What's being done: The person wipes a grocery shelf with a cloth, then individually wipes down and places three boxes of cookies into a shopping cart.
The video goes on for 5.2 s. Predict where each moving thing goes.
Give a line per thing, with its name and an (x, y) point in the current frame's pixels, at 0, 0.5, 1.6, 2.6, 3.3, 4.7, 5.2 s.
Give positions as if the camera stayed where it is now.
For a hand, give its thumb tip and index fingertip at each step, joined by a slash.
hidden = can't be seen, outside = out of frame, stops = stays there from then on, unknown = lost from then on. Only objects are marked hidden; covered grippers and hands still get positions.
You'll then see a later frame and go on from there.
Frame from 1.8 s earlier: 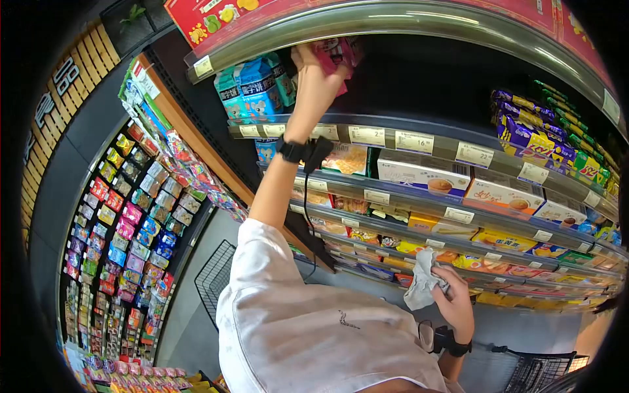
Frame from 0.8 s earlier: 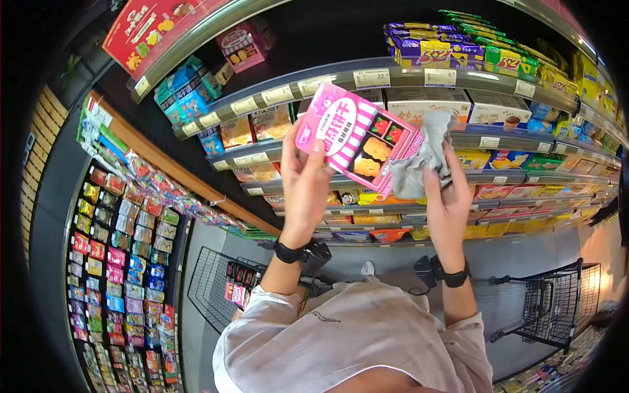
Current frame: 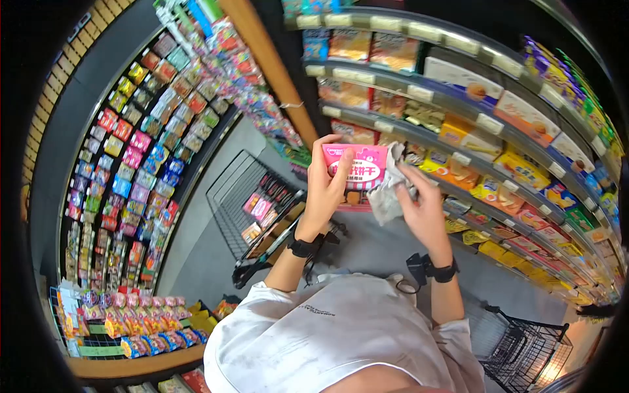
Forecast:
crumpled gray cloth: (389, 187) (278, 206) (349, 218) (249, 177) (246, 214) (397, 213) (468, 211)
pink cookie box: (356, 177) (272, 198) (323, 215) (276, 197) (247, 221) (238, 209) (238, 209)
left hand: (349, 152)/(341, 140) (219, 175)/(225, 170) (341, 205)/(340, 155) (246, 202)/(223, 168) (209, 205)/(200, 194) (341, 134)/(347, 129) outside
right hand: (397, 189)/(396, 170) (280, 204)/(277, 194) (347, 203)/(341, 189) (250, 174)/(246, 167) (240, 209)/(242, 206) (402, 214)/(401, 201) (474, 216)/(474, 201)

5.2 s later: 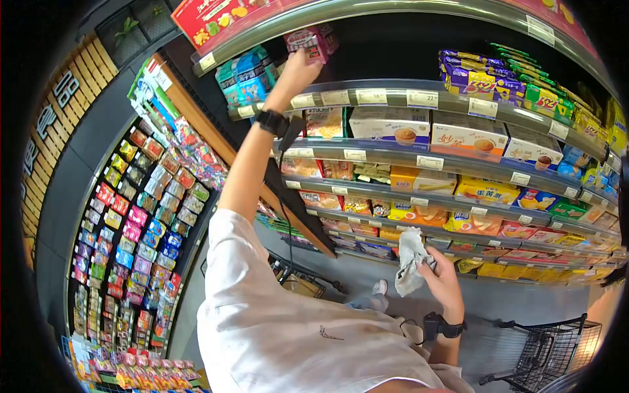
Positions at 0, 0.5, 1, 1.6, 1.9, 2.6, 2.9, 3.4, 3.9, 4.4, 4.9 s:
crumpled gray cloth: (411, 260) (411, 213) (405, 205) (414, 219) (415, 234) (416, 228) (347, 272) (248, 286) (247, 298) (268, 278) (222, 282)
pink cookie box: (309, 44) (312, 49) (320, 45) (325, 45) (336, 59) (372, 201) (322, 226) (229, 290) (220, 279) (245, 272) (220, 278)
left hand: (318, 62)/(310, 56) (325, 49)/(318, 32) (334, 49)/(328, 29) (323, 42)/(314, 39) (308, 45)/(308, 43) (369, 206)/(343, 189) (320, 241)/(299, 225) (229, 301)/(213, 281) (217, 282)/(202, 271) (236, 276)/(221, 256) (202, 279)/(202, 276)
right hand: (418, 264)/(418, 248) (419, 218)/(418, 204) (413, 209)/(410, 196) (421, 223)/(420, 210) (424, 237)/(423, 222) (415, 234)/(418, 219) (356, 262)/(352, 254) (251, 292)/(247, 279) (249, 296)/(247, 285) (266, 272)/(266, 265) (219, 275)/(215, 272)

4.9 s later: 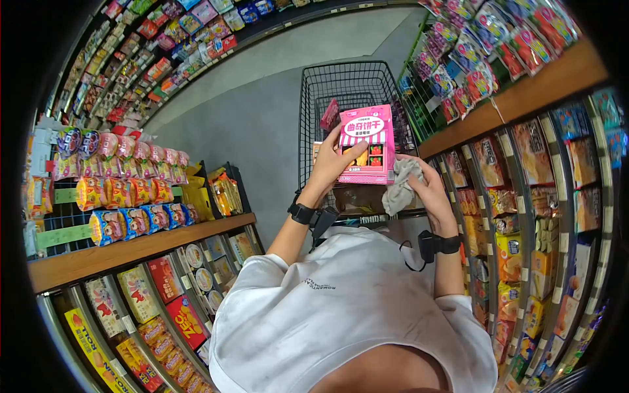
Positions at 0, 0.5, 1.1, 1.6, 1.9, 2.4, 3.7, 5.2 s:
crumpled gray cloth: (400, 187) (367, 142) (368, 161) (402, 179) (435, 210) (484, 315) (533, 307) (516, 357)
pink cookie box: (367, 144) (356, 151) (348, 120) (334, 126) (332, 132) stops
left hand: (364, 144)/(352, 124) (351, 153)/(352, 126) (337, 108)/(341, 109) (334, 125)/(322, 110) (390, 138)/(390, 125) (558, 295)/(563, 291) unknown
right hand: (407, 176)/(397, 159) (369, 136)/(368, 121) (373, 158)/(371, 152) (405, 180)/(408, 173) (440, 215)/(443, 205) (486, 320)/(489, 311) (533, 312)/(534, 307) (504, 360)/(518, 360)

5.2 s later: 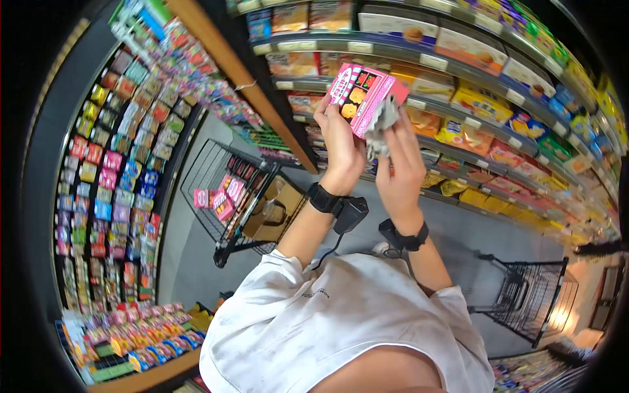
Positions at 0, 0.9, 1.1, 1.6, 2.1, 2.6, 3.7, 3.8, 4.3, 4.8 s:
crumpled gray cloth: (382, 126) (205, 219) (205, 229) (238, 226) (300, 238) (393, 202) (313, 216) (295, 222) (238, 247) (235, 236)
pink cookie box: (366, 100) (156, 238) (149, 243) (187, 239) (267, 225) (370, 219) (248, 219) (220, 222) (187, 242) (185, 241)
left hand: (331, 102)/(332, 93) (183, 228)/(160, 201) (175, 234)/(155, 211) (215, 233)/(195, 207) (298, 226)/(262, 187) (380, 206)/(375, 177) (250, 202)/(249, 195) (220, 208)/(222, 201) (196, 224)/(188, 211) (218, 232)/(202, 204)
right hand: (390, 149)/(386, 122) (210, 226)/(203, 214) (211, 234)/(204, 222) (240, 232)/(242, 214) (316, 238)/(305, 222) (394, 218)/(393, 197) (319, 218)/(310, 207) (298, 224)/(291, 210) (238, 246)/(234, 234) (231, 232)/(227, 224)

